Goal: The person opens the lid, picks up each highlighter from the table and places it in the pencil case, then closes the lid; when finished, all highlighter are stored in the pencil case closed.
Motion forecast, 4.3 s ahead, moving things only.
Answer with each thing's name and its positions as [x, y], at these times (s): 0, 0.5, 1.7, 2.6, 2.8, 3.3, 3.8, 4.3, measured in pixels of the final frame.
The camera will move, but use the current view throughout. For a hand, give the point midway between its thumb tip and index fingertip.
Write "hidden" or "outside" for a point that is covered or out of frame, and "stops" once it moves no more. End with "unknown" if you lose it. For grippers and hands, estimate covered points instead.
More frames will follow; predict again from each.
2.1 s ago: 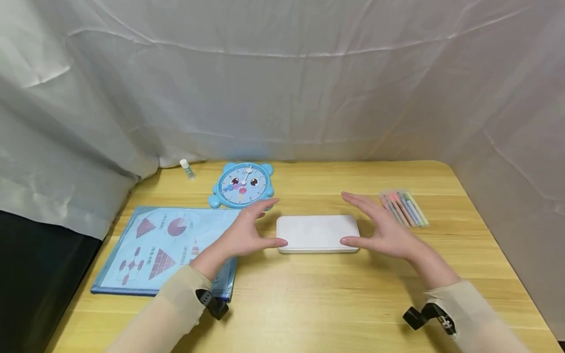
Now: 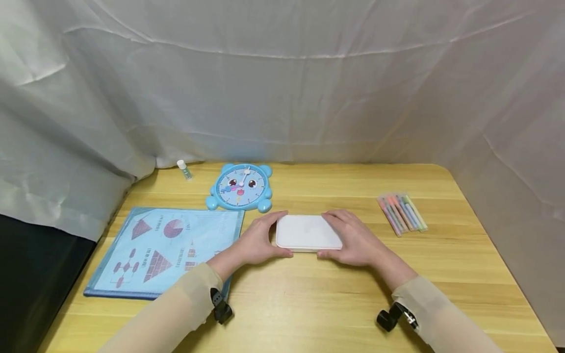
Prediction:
right hand: [321, 233] [321, 233] [332, 218] [347, 197] [347, 195] stops

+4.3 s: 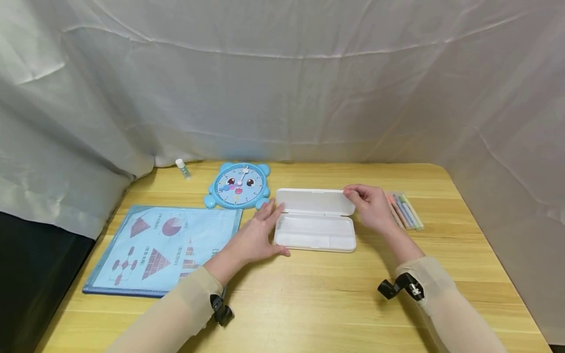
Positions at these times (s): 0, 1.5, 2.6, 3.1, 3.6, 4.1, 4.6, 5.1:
right hand: [345, 191] [347, 190] [378, 189] [396, 208] [390, 224] [389, 224] [386, 225] [394, 216]

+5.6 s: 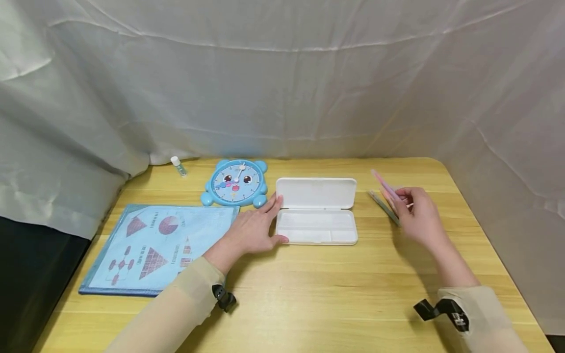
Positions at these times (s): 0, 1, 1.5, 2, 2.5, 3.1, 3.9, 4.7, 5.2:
pink highlighter: [388, 189] [339, 194] [316, 209] [307, 222] stops
right hand: [397, 196] [351, 200] [327, 211] [320, 221] [323, 220] [359, 206] [391, 214] [388, 219] [387, 216]

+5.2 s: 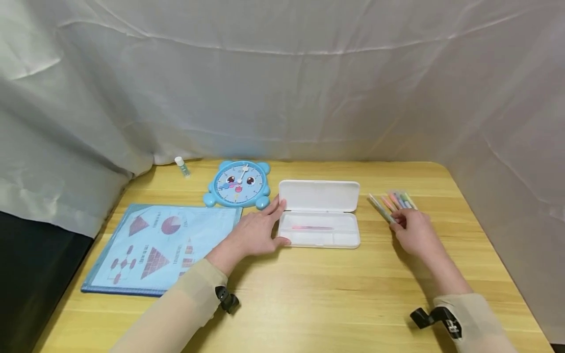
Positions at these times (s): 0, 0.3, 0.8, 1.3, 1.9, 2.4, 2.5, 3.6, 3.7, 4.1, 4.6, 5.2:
grey-green highlighter: [382, 210] [387, 201] [382, 184] [347, 191] [319, 207] [312, 221] stops
right hand: [392, 220] [396, 211] [393, 196] [360, 201] [331, 212] [323, 222] [323, 222] [346, 211] [352, 209] [380, 205] [401, 213] [403, 222]

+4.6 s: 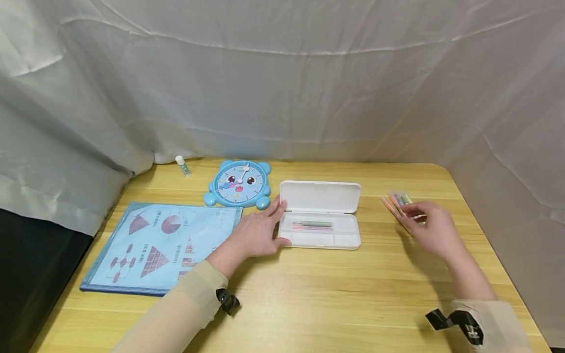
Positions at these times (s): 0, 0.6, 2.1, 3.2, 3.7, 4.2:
orange highlighter: [395, 211] [396, 213] [392, 190] [328, 207] [311, 217] [311, 218]
right hand: [402, 214] [404, 223] [402, 199] [336, 210] [322, 218] [323, 220]

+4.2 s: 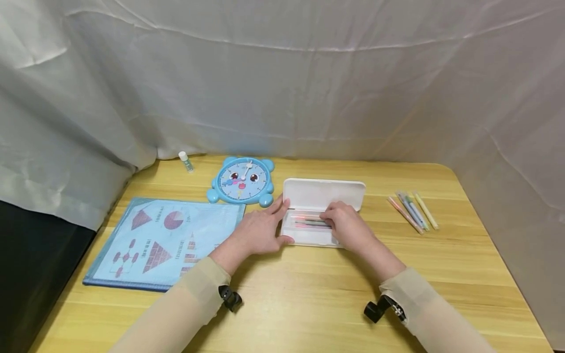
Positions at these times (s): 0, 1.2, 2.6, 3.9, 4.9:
coral-capped brown highlighter: [406, 216] hidden [407, 217] [365, 196] [320, 214]
right hand: [326, 218] [389, 210] [415, 229] [380, 205] [336, 215]

